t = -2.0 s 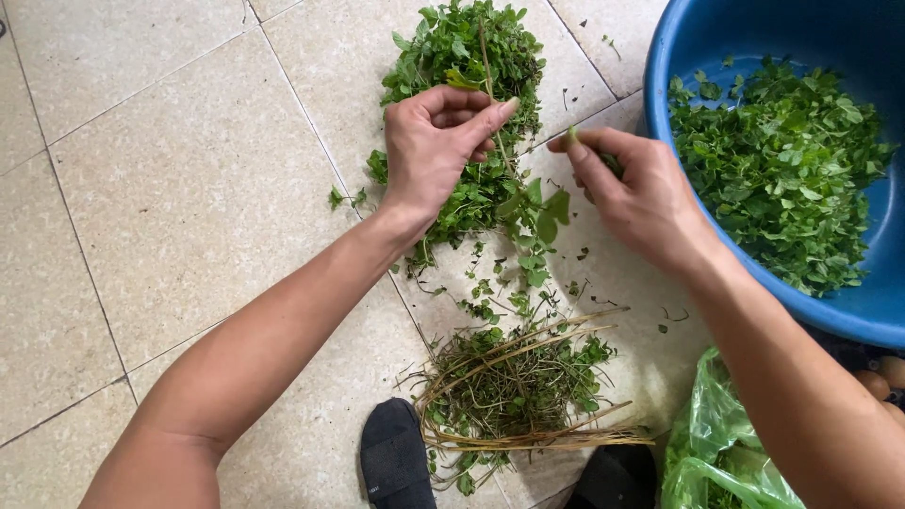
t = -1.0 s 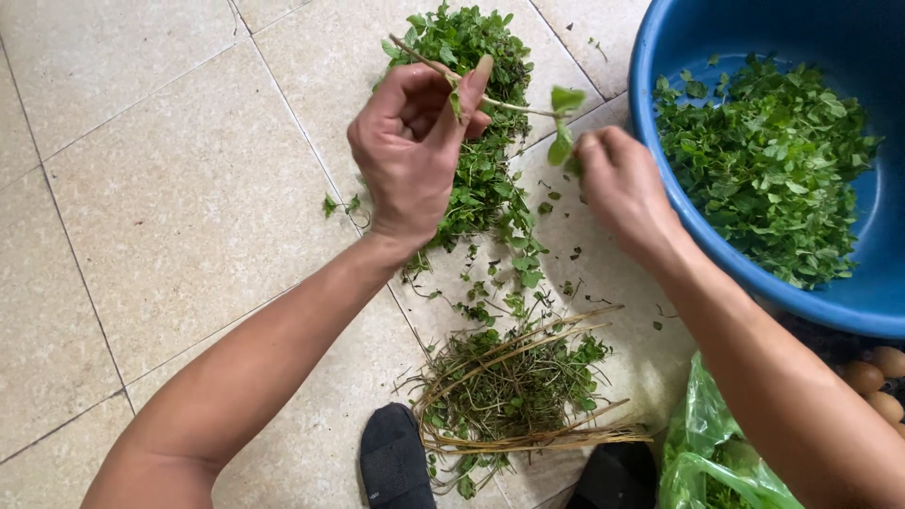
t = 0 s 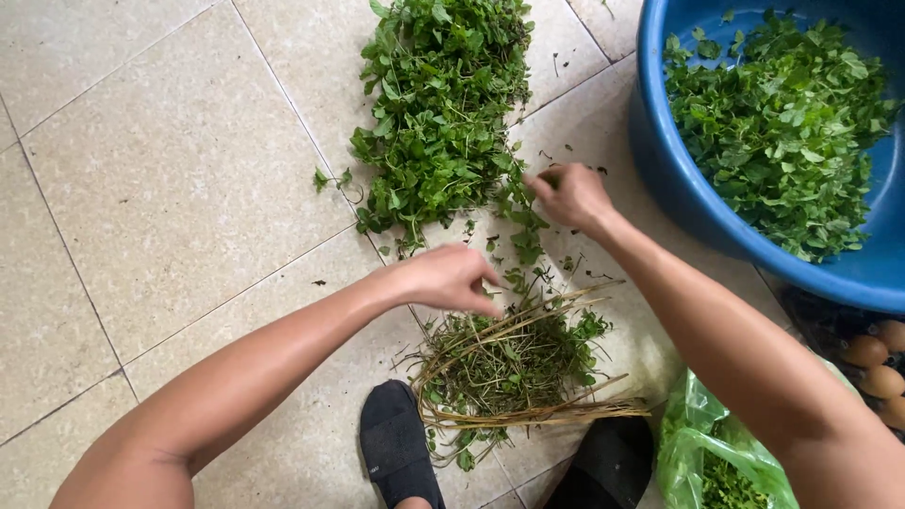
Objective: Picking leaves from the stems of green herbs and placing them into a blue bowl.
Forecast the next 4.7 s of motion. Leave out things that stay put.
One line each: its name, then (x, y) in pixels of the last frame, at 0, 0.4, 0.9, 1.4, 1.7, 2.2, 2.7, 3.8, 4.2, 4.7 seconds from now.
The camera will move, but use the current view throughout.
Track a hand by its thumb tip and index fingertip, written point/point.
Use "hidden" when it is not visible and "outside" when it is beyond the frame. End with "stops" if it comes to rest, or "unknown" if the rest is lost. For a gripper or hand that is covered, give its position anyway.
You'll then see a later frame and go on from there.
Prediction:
long leafy herb sprig: (523, 219) (539, 182) (523, 195) (546, 193) (539, 170) (521, 184) (521, 191) (513, 171) (507, 191) (507, 193)
handful of green herb leaves: (595, 161) (598, 171) (591, 178) (569, 161) (575, 140) (596, 139) (568, 153) (627, 123) (564, 162) (560, 169)
left hand: (495, 313)/(478, 303) (496, 183)/(499, 174) (518, 127)/(522, 117) (518, 113)/(516, 108) (522, 112)/(520, 108) (486, 82)/(485, 92) (500, 95)/(494, 98) (474, 77)/(476, 83) (478, 75)/(480, 83) (486, 76)/(489, 84)
right hand: (529, 179)/(533, 184) (558, 173)/(553, 173) (554, 163)/(536, 152) (532, 152)/(537, 145) (548, 127)/(552, 138) (569, 112)/(553, 123) (523, 140)/(518, 139) (591, 110)/(576, 128) (516, 166)/(509, 144) (515, 161)/(501, 153)

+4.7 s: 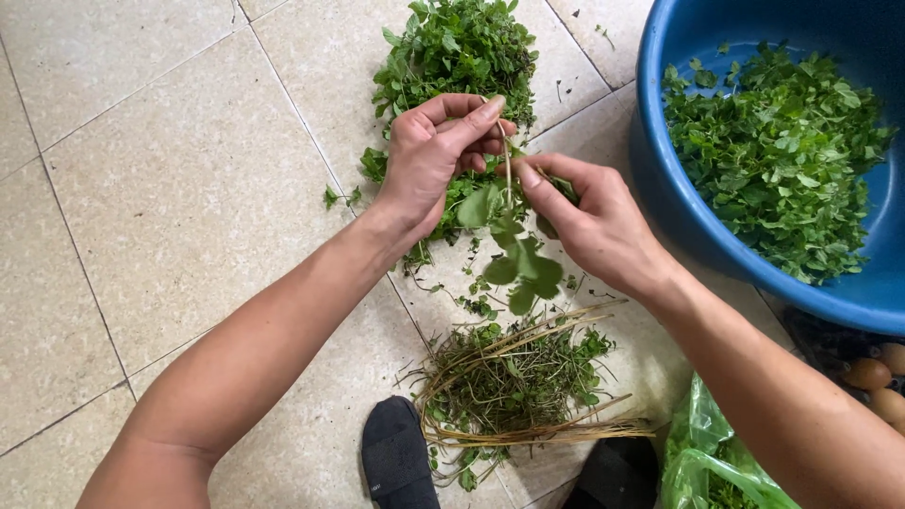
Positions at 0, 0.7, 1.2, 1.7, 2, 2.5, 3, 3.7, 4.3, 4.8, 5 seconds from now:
long leafy herb sprig: (511, 212) (525, 192) (510, 198) (518, 200) (524, 195) (535, 195) (527, 174) (544, 170) (537, 186) (529, 160) (536, 166)
handful of green herb leaves: (560, 189) (563, 182) (580, 173) (557, 183) (556, 179) (556, 171) hidden hidden hidden hidden hidden
left hand: (491, 105)/(494, 112) (519, 147)/(513, 123) (511, 137)/(501, 109) (517, 137)/(514, 127) (517, 136)/(512, 122) (512, 126)/(510, 117) (501, 113)/(490, 106) (528, 154)/(533, 145) (532, 156)/(540, 131) (527, 143)/(530, 125) (528, 144)/(536, 126)
right hand: (518, 182)/(505, 174) (530, 174)/(525, 182) (542, 157)/(535, 153) (529, 181)/(526, 173) (531, 182)/(528, 169) (545, 177)/(537, 162) (786, 96)/(810, 66) (550, 181)/(544, 193) (544, 181)/(534, 178) (545, 176)/(536, 173) (541, 178)/(545, 176)

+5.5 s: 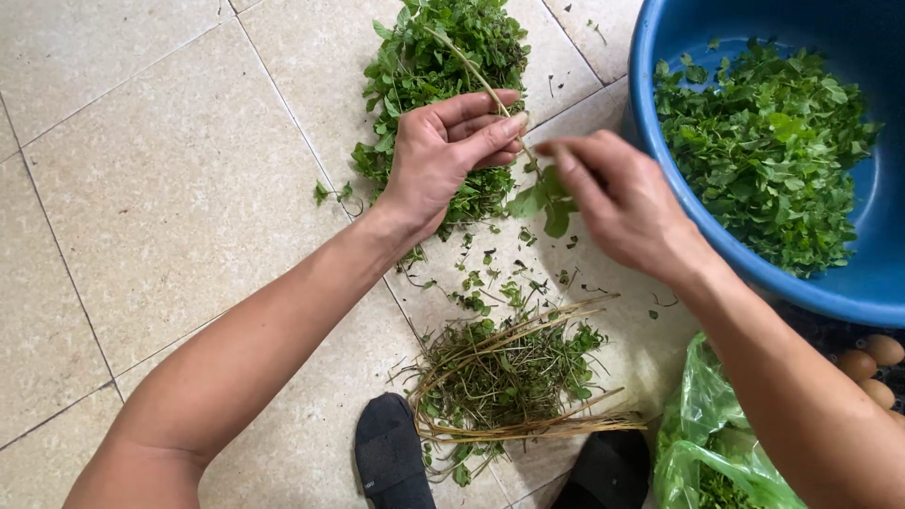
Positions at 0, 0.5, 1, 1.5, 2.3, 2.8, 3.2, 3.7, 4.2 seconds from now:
thin leafy herb sprig: hidden hidden hidden hidden (492, 232) (515, 220) (518, 196) (510, 180) (521, 188)
handful of green herb leaves: hidden (598, 179) (517, 217) (500, 235) (611, 188) (550, 207) (554, 204) (573, 189) (577, 178)
left hand: (509, 122)/(512, 95) (547, 202)/(549, 193) (443, 251)/(453, 253) (439, 231)/(445, 212) (491, 202)/(487, 200) (499, 172)/(502, 175) (503, 161)/(507, 154) (503, 147)/(503, 137) (502, 140)/(510, 127)
right hand: (565, 155)/(550, 146) (598, 139)/(580, 157) (498, 218)/(495, 214) (488, 239)/(495, 235) (583, 184)/(587, 178) (512, 202)/(505, 191) (518, 197)/(515, 201) (531, 179)/(513, 170) (542, 174)/(535, 184)

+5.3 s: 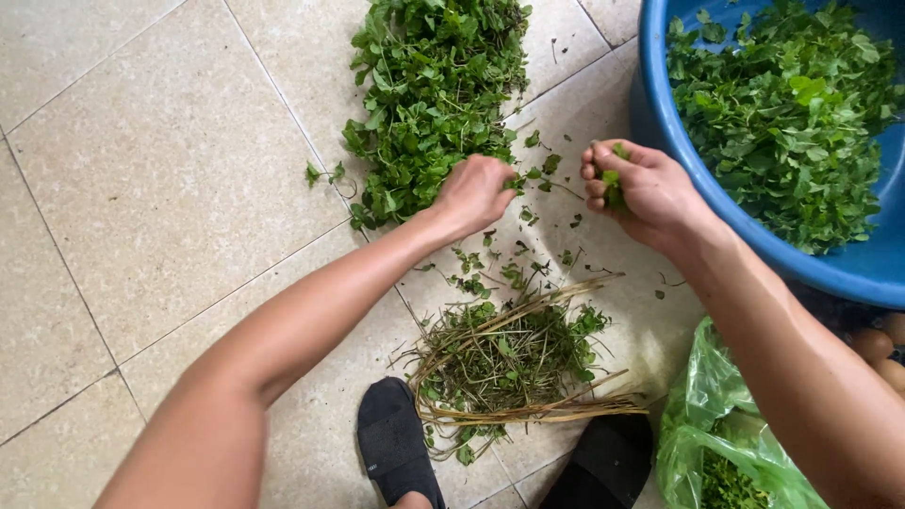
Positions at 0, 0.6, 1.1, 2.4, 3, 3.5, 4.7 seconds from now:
small herb sprig: (515, 184) (519, 133) (533, 125) hidden hidden hidden hidden
leafy herb sprig: hidden hidden hidden hidden (421, 110) (457, 135) (502, 138)
handful of green herb leaves: (614, 180) (591, 188) (573, 159) (588, 191) (579, 192) (540, 161) (541, 164)
left hand: (501, 191)/(511, 189) (512, 142)/(514, 136) (513, 145)/(529, 138) (436, 163)/(445, 165) (410, 73)/(410, 69) (463, 84)/(459, 85) (501, 105)/(497, 82)
right hand: (600, 145)/(590, 157) (566, 169)/(549, 175) (548, 130)/(532, 142) (570, 163)/(557, 176) (552, 175)/(535, 176) (504, 138)/(487, 142) (498, 153)/(503, 141)

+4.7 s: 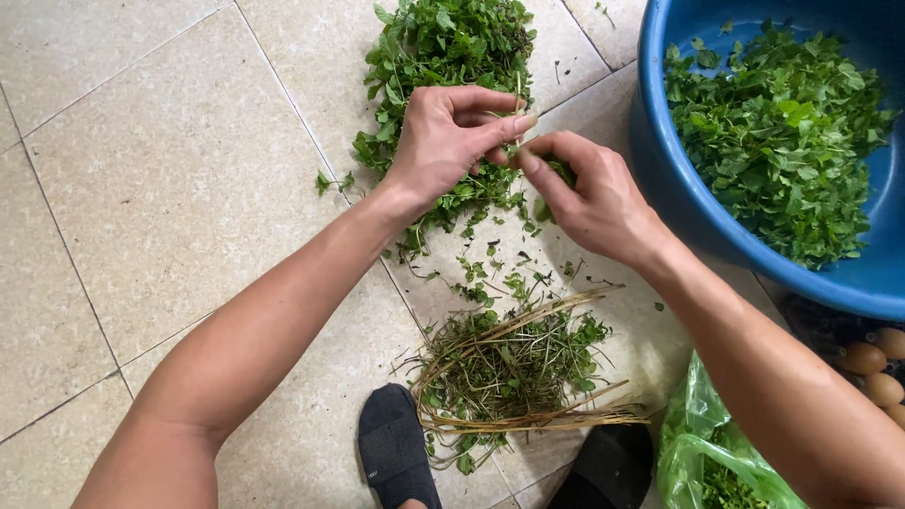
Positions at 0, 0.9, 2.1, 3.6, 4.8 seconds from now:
leafy herb sprig: (520, 153) (546, 149) hidden hidden hidden
leafy herb sprig: hidden hidden (493, 195) (531, 184) (551, 163)
handful of green herb leaves: (557, 177) (585, 165) (578, 187) (570, 178) hidden
left hand: (521, 123)/(517, 102) (522, 124)/(512, 132) (495, 168)/(498, 153) (516, 146)/(514, 151) (542, 132)/(538, 130)
right hand: (518, 165)/(521, 156) (574, 142)/(566, 155) (553, 163)/(531, 169) (531, 170)/(528, 170) (559, 156)/(549, 167)

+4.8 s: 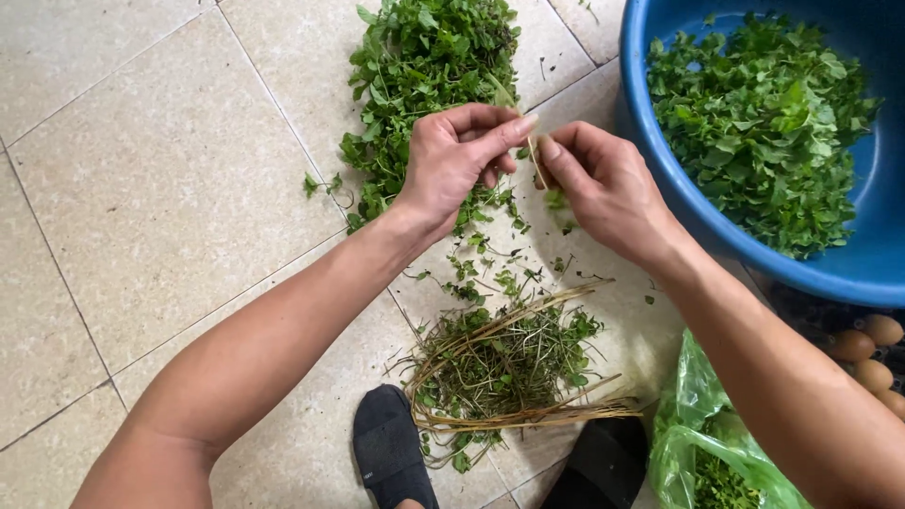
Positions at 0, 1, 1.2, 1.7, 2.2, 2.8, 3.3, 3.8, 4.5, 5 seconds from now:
short leafy herb sprig: hidden hidden (485, 223) (504, 191) (506, 205) (514, 179) (518, 170) (525, 167) (529, 162) hidden
handful of green herb leaves: hidden hidden hidden hidden hidden hidden hidden (566, 178) (550, 193) (585, 192)
left hand: (524, 124)/(521, 121) (456, 224)/(464, 236) (461, 213)/(456, 225) (504, 179)/(511, 166) (527, 193)/(529, 186) (512, 165)/(510, 164) (509, 140)/(504, 135) (516, 151)/(513, 144) (504, 135)/(504, 132) (441, 199)/(447, 204)
right hand: (542, 148)/(534, 159) (569, 162)/(552, 169) (559, 173)/(541, 173) (562, 160)/(537, 160) (530, 170)/(527, 171) (524, 185)/(513, 180) (544, 158)/(534, 172) (524, 174)/(523, 178) (548, 160)/(538, 182) (571, 154)/(567, 175)

